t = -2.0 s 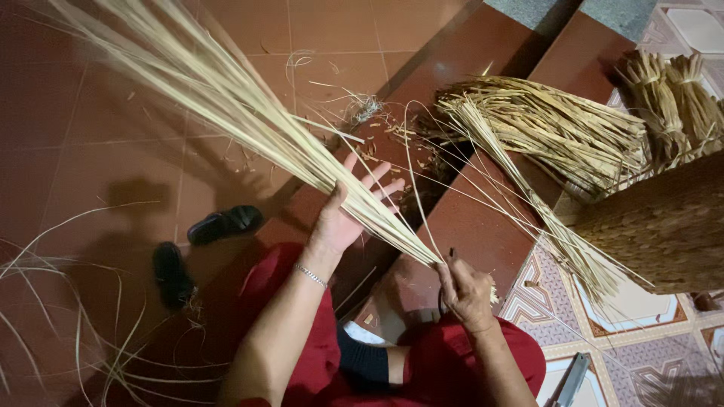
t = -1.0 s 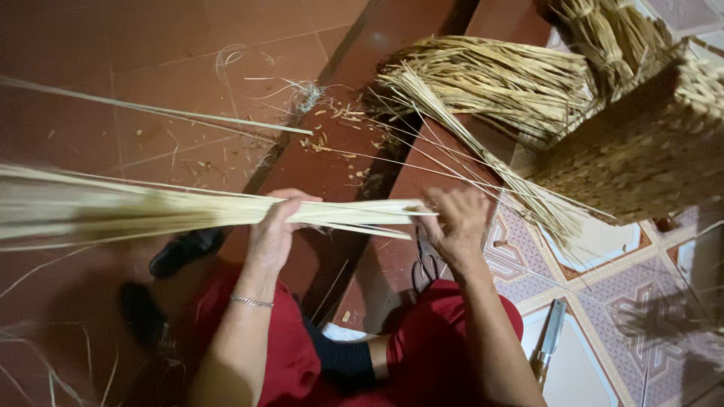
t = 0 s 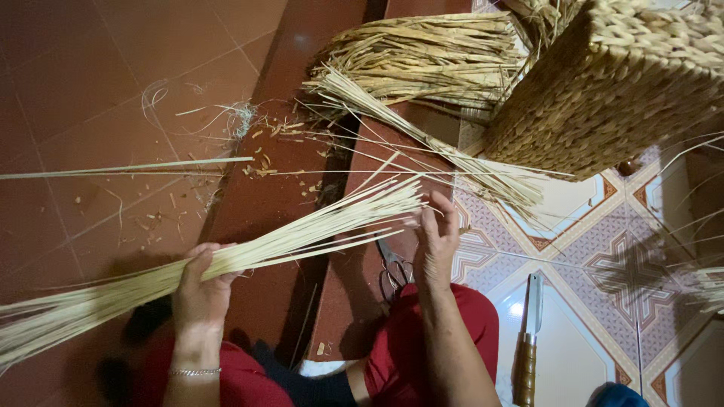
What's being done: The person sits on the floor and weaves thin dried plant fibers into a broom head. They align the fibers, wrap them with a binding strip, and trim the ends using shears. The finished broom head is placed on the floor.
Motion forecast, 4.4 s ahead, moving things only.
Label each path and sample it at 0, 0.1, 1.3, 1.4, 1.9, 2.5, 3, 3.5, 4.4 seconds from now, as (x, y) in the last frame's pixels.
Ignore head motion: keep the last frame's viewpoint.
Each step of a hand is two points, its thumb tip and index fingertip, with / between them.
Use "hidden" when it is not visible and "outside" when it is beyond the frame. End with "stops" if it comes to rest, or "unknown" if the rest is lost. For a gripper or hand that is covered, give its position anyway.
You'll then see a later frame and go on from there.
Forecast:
large bundle of long pale fibers: (215, 262) (219, 272) (205, 291) (203, 293) (181, 296) (137, 300) (113, 300) (121, 316) (109, 318)
single thin pale fiber: hidden hidden hidden hidden (402, 245) (391, 234) stops
left hand: (205, 253)/(211, 247) (208, 262)/(214, 258) (210, 276)/(217, 269) (214, 277)/(221, 270) (209, 280)/(220, 273) (100, 308)/(98, 297) (64, 326)/(59, 310) (76, 319)/(73, 296) (75, 305)/(80, 294)
right hand: (428, 213)/(433, 197) (433, 219)/(435, 212) (419, 247)/(413, 239) (422, 244)/(418, 237) (476, 225)/(469, 227) (615, 266)/(594, 245) (635, 280)/(613, 257) (550, 231)/(548, 233) (401, 190)/(400, 192)

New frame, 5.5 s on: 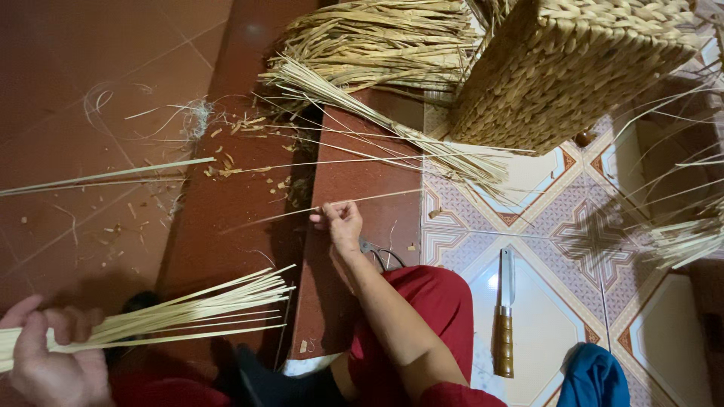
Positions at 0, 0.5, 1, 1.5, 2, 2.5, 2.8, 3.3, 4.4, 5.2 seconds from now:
large bundle of long pale fibers: (96, 333) outside outside outside (93, 157) (156, 167) (168, 177) (43, 252) (173, 205) (110, 219)
single thin pale fiber: (328, 207) (162, 232) outside hidden hidden hidden hidden hidden hidden hidden
left hand: (35, 323)/(36, 304) (78, 282)/(92, 261) (118, 259)/(135, 237) (92, 255)/(91, 232) (97, 199)/(101, 190) (177, 209)/(175, 199) (195, 223)/(184, 222) (68, 231)/(94, 230) (179, 247)/(189, 245) (94, 233)/(125, 240)
right hand: (326, 202)/(331, 205) (273, 195)/(277, 194) (172, 265)/(160, 260) (170, 289)/(156, 249) (146, 257)/(138, 237) (161, 257)/(153, 229) (182, 261)/(172, 239) (164, 295)/(170, 280) (381, 236)/(391, 233) (308, 237)/(303, 228)

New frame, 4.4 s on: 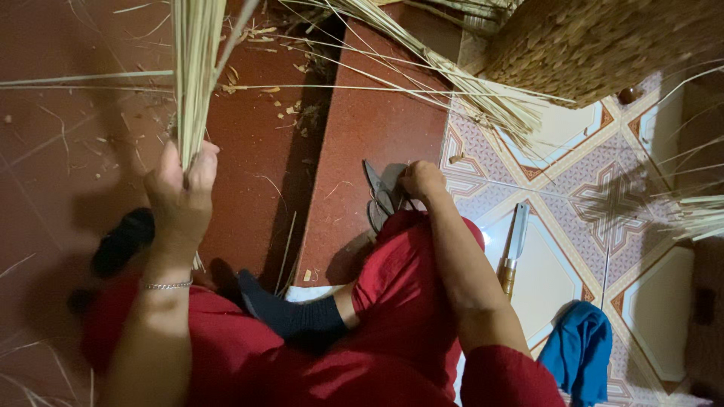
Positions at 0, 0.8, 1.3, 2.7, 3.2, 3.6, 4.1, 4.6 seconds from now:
large bundle of long pale fibers: (195, 102) (122, 110) (59, 108) (228, 163) (307, 194) (341, 203) (338, 189) (347, 138)
left hand: (202, 151)/(209, 153) (105, 123)/(137, 138) (34, 138)/(59, 131) (168, 199)/(170, 202) (252, 222)/(243, 185) (273, 230)/(267, 214) (259, 206)/(263, 191) (241, 126)/(249, 134)
right hand: (398, 178)/(407, 176) (328, 167)/(323, 157) (274, 201)/(288, 195) (240, 131)/(226, 81) (330, 152)/(305, 198) (365, 169)/(336, 211) (346, 171)/(323, 171) (378, 113)/(364, 126)

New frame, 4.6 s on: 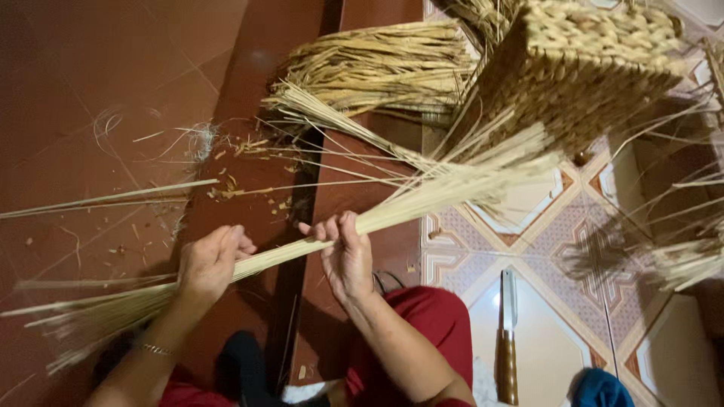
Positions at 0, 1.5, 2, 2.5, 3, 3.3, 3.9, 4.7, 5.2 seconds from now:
large bundle of long pale fibers: (328, 235) (188, 184) (176, 197) (183, 201) (166, 202) (167, 187) (173, 179) (237, 193) (232, 184)
small tied bundle of pale fibers: (390, 149) (387, 150) (385, 205) stops
flat brown binding strip: hidden (406, 116) (406, 116) (402, 123) (375, 160) (376, 114) (335, 160) (263, 228) (264, 223)
left hand: (235, 236)/(243, 241) (150, 234)/(179, 245) (143, 240)/(165, 243) (148, 254)/(170, 255) (141, 246)/(166, 249) (158, 240)/(177, 247) (163, 215)/(196, 208) (226, 210)/(220, 200) (237, 195)/(225, 199)
right hand: (350, 213)/(339, 225) (394, 169)/(395, 145) (400, 203)/(394, 191) (404, 134)/(407, 118) (384, 165)/(382, 160) (373, 113)/(375, 116) (350, 165)/(343, 168) (292, 240)/(283, 239) (292, 242)/(285, 238)

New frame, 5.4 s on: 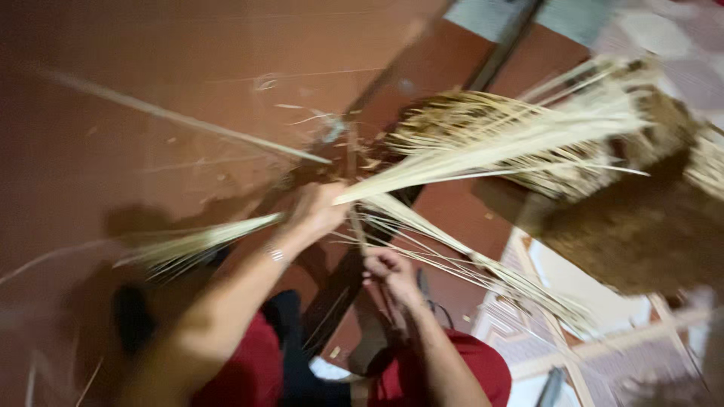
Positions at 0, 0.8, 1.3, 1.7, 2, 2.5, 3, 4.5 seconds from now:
large bundle of long pale fibers: (368, 188) (345, 188) (379, 207) (384, 197) (369, 185) (397, 217) (387, 201) (380, 192)
flat brown binding strip: (361, 235) (363, 241) (375, 230) (377, 223) (389, 217) (389, 252) (391, 239) (384, 243)
dark metal shears: (428, 303) (428, 303) (428, 303) (428, 303) (428, 303) (424, 309) (405, 309) (403, 301)
left hand: (350, 195)/(345, 199) (346, 209)/(345, 203) (369, 224)/(368, 212) (366, 204)/(372, 197) (348, 202)/(348, 200) (375, 225)/(378, 217) (370, 211)/(366, 213) (368, 214)/(366, 216)
right hand: (370, 259)/(367, 253) (381, 264)/(377, 262) (381, 251)/(378, 248) (387, 247)/(383, 248) (423, 251)/(426, 248) (418, 323)/(434, 309) (410, 326)/(418, 309) (399, 321)/(402, 298)

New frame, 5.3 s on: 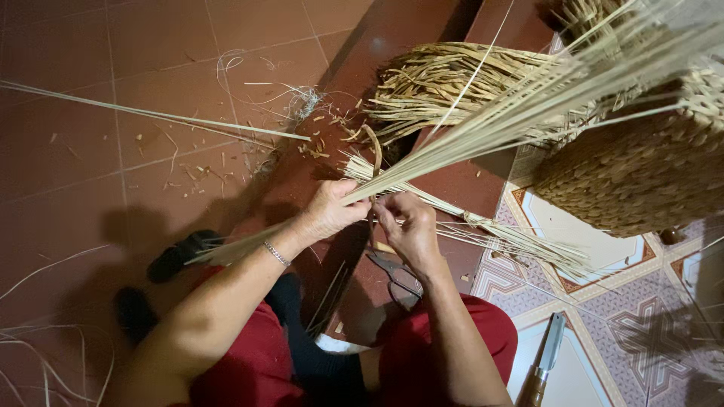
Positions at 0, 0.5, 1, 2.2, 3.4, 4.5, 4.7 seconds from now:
large bundle of long pale fibers: (379, 184) (366, 168) (376, 177) (366, 161) (340, 148) (350, 152) (352, 152)
flat brown binding strip: (376, 209) (376, 211) (379, 217) (355, 238) (354, 207) (279, 252) (278, 250)
dark metal shears: (393, 271) (393, 271) (393, 271) (393, 271) (392, 273) (348, 225) (350, 225)
left hand: (368, 204)/(370, 200) (358, 192)/(354, 194) (364, 207)/(368, 203) (364, 187)/(361, 190) (341, 172)/(345, 172) (348, 179)/(347, 181) (348, 179)/(347, 183)
right hand: (378, 206)/(380, 207) (384, 211)/(383, 214) (414, 199)/(414, 204) (428, 228)/(421, 225) (394, 288)/(404, 264) (341, 245)/(356, 205) (340, 242)/(356, 204)

